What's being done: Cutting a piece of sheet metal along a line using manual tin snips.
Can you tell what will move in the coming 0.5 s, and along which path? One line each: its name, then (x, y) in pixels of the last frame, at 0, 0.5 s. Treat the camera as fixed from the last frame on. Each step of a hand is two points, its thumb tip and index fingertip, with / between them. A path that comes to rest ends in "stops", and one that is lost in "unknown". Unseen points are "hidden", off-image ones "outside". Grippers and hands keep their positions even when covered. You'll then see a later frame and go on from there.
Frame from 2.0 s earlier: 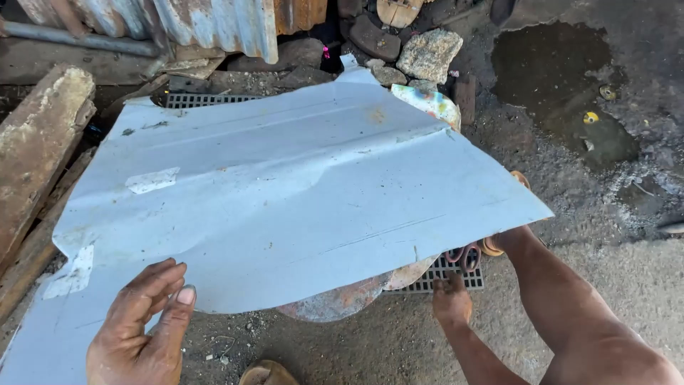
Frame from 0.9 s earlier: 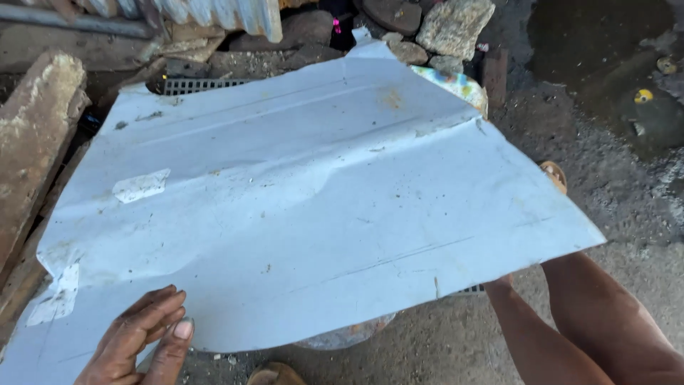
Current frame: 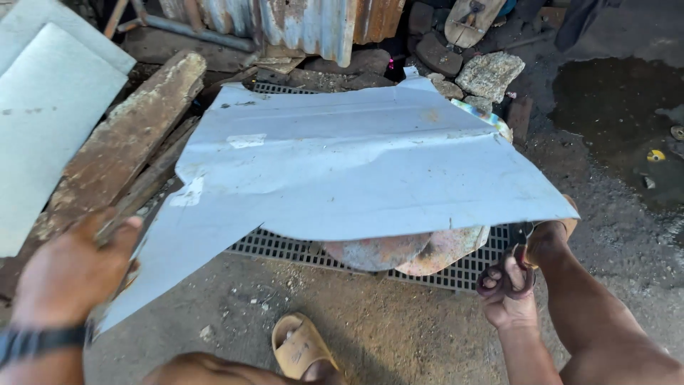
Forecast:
red-handled tin snips: (511, 265) (515, 300)
left hand: (134, 223)/(107, 217) (160, 284)/(161, 275)
right hand: (508, 263)/(513, 263) (528, 323)/(499, 317)

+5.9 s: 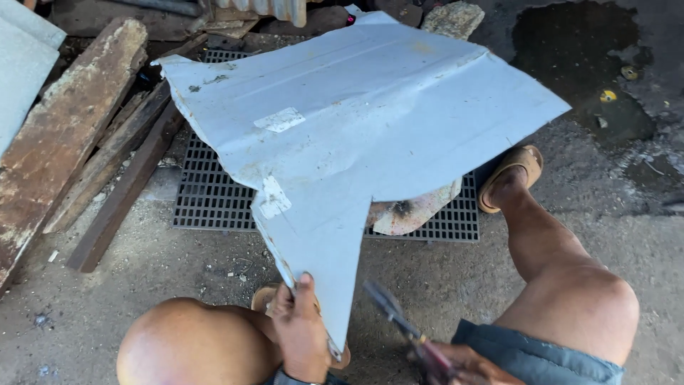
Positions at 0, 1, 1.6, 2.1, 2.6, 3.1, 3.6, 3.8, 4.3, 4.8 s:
pale blue metal sheet: (347, 134) (414, 41) (416, 52) (394, 140) (366, 110) (365, 113) (365, 110) (380, 106) (374, 97) (354, 88)
red-handled tin snips: (417, 340) (437, 340) (435, 340) (445, 307) (456, 277) (452, 278) (454, 275) (459, 274) (504, 227) (530, 180)
left hand: (303, 279)/(312, 273) outside outside (294, 204)/(302, 223) (290, 262)/(301, 271) (304, 268)/(310, 276) (296, 266)/(302, 270) (275, 238)/(284, 242) (209, 187)/(221, 187) (201, 211)/(197, 206)
right hand: (455, 363)/(429, 348) (445, 361)/(437, 365) (445, 367)/(430, 357) (451, 332)/(429, 322) (458, 303)/(434, 284) (452, 306)/(433, 285) (450, 304)/(433, 282) (456, 300)/(439, 278) (501, 239)/(478, 236) (535, 192)/(506, 196)

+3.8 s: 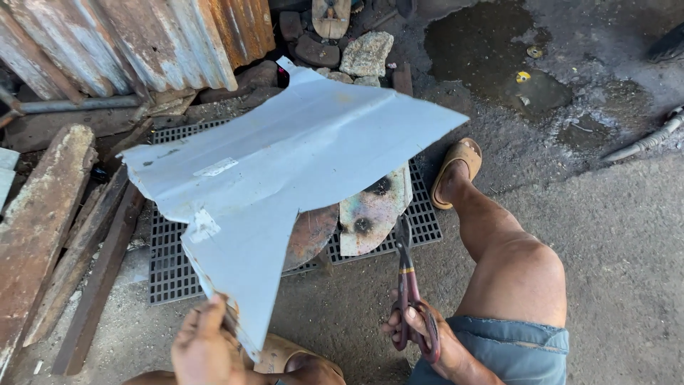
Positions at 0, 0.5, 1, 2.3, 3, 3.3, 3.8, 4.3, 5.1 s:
pale blue metal sheet: (283, 158) (277, 152) (270, 145) (226, 152) (230, 215) (231, 213) (235, 208) (203, 220) (203, 218)
red-handled tin snips: (408, 283) (436, 227) (443, 180) (432, 177) (388, 298) (391, 300) (383, 309) (374, 332) (439, 288)
left hand: (216, 303)/(225, 304) (139, 276)/(153, 271) (148, 297)/(144, 293) (5, 285)/(46, 268) (51, 380)/(75, 357) unknown
right hand: (408, 309)/(395, 292) (432, 240)/(420, 242) (446, 189)/(432, 198) (435, 201)/(420, 184) (397, 348)/(380, 321) (393, 348)/(382, 317) (390, 365)/(376, 331) (391, 380)/(373, 357) (454, 323)/(427, 295)

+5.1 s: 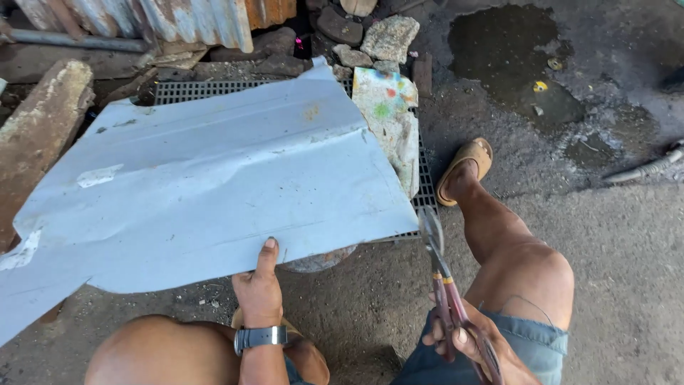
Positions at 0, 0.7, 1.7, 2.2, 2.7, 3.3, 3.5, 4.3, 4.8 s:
pale blue metal sheet: (219, 184) (217, 125) (227, 165) (251, 157) (219, 165) (208, 139) (208, 150) stops
red-handled tin snips: (448, 291) (374, 241) (437, 204) (439, 164) (408, 187) (376, 198) (386, 192) (405, 303) (394, 287)
left hand: (269, 246)/(266, 242) (224, 130)/(214, 146) (272, 232)/(245, 209) (291, 248)/(284, 233) (268, 246)/(251, 231) (305, 237)/(313, 241) (342, 225)/(353, 231) (362, 215)/(366, 218) (363, 213)/(362, 228)
right hand: (460, 327)/(433, 295) (351, 253)/(359, 251) (430, 215)/(428, 216) (433, 198)/(434, 186) (406, 215)/(411, 200) (372, 223)/(379, 215) (379, 215)/(388, 206) (410, 335)/(396, 311) (391, 317)/(387, 291)

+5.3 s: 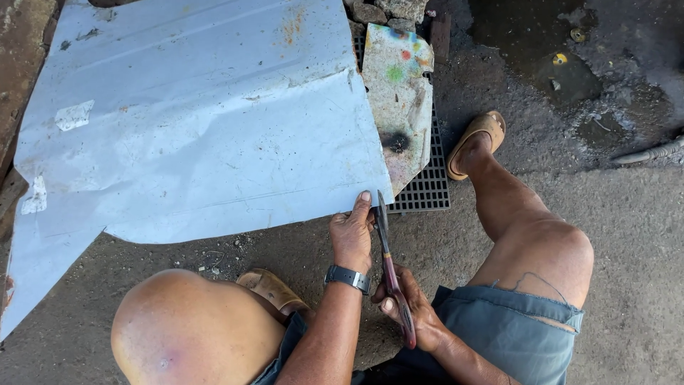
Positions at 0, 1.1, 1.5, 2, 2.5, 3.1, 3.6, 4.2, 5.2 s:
pale blue metal sheet: (200, 123) (204, 123) (204, 123) (204, 123) (204, 123) (207, 127) (205, 121) (214, 114) (214, 114)
red-handled tin snips: (390, 269) (386, 269) (388, 262) (388, 265) (390, 256) (390, 264) (391, 261) (390, 252) (385, 236)
left hand: (365, 199)/(360, 212) (372, 208)/(383, 215) (394, 238)/(387, 229) (394, 232)/(392, 233) (407, 231)/(402, 239) (344, 191)/(347, 195) (348, 192)/(353, 203) (413, 243)/(384, 227) (400, 218)/(380, 228)
right hand: (383, 301)/(382, 268) (376, 300)/(381, 270) (380, 301)/(385, 269) (392, 325)/(390, 267) (387, 309)/(392, 270) (403, 308)/(394, 269) (387, 292)/(391, 263) (379, 290)/(387, 261) (395, 268)/(391, 254)

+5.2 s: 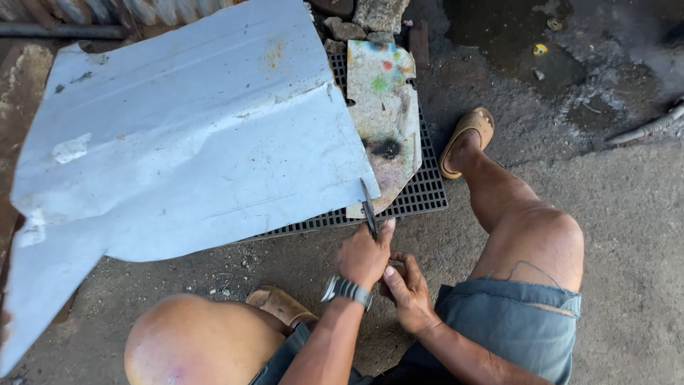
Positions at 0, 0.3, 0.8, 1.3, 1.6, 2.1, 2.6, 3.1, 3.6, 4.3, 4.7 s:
pale blue metal sheet: (195, 139) (210, 144) (183, 137) (185, 139) (182, 139) (188, 140) (187, 141) (187, 141) (193, 136) (205, 139) (205, 139)
red-handled tin snips: (376, 241) (386, 251) (385, 256) (383, 250) (381, 246) (383, 247) (381, 248) (385, 240) (381, 237) stops
left hand: (388, 221)/(372, 233) (348, 220)/(334, 174) (335, 207)/(337, 169) (334, 204)/(338, 169) (334, 203)/(336, 168) (336, 201)/(338, 166) (338, 201)/(337, 167) (337, 200)/(337, 165) (338, 199)/(338, 163) (406, 264)/(402, 247) (406, 253)/(397, 253)
right hand: (389, 271)/(385, 257) (399, 269)/(394, 259) (415, 290)/(392, 268) (381, 281)/(384, 260) (382, 281)/(384, 258) (384, 286)/(383, 257) (398, 275)/(386, 255) (386, 269)/(386, 242) (379, 266)/(381, 247) (388, 270)/(386, 250) (415, 256)/(385, 247)

